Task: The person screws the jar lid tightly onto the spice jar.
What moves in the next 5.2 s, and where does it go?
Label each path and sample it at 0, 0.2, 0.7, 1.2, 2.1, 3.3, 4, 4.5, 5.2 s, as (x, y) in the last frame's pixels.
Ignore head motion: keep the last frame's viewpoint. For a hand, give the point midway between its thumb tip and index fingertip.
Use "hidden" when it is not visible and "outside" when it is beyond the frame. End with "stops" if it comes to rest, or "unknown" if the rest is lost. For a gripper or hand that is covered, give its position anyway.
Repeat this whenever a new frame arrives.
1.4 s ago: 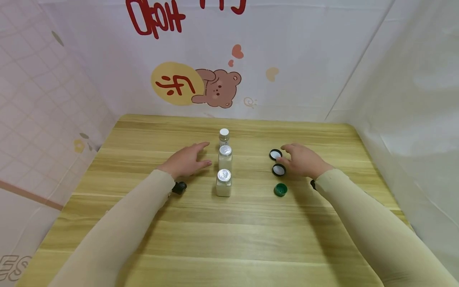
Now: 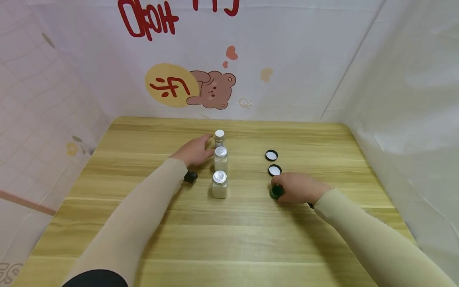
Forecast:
green jar lid: (277, 191) (276, 191) (276, 191) (273, 178) (243, 138) (229, 132) (223, 132) stops
right hand: (279, 197) (278, 198) (278, 196) (274, 183) (242, 141) (231, 134) (224, 133) stops

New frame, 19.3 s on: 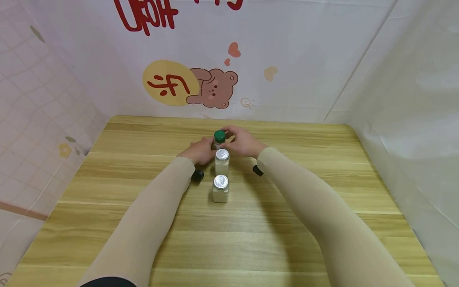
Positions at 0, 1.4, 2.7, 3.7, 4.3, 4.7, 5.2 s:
left hand: (221, 144) (212, 148) (215, 163) (220, 165) stops
right hand: (220, 139) (261, 140) (274, 155) stops

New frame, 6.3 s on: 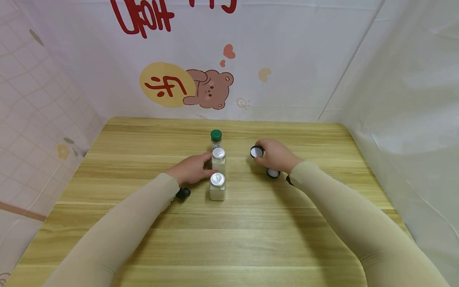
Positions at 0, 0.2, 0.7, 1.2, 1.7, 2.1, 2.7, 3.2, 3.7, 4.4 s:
black jar lid with white liner: (257, 152) (252, 152) (242, 153) (237, 153) (234, 155) (233, 154) (233, 153) stops
right hand: (256, 155) (252, 155) (241, 156) (235, 156) (232, 157) (231, 157) (231, 156) (230, 155) (229, 155) (226, 154)

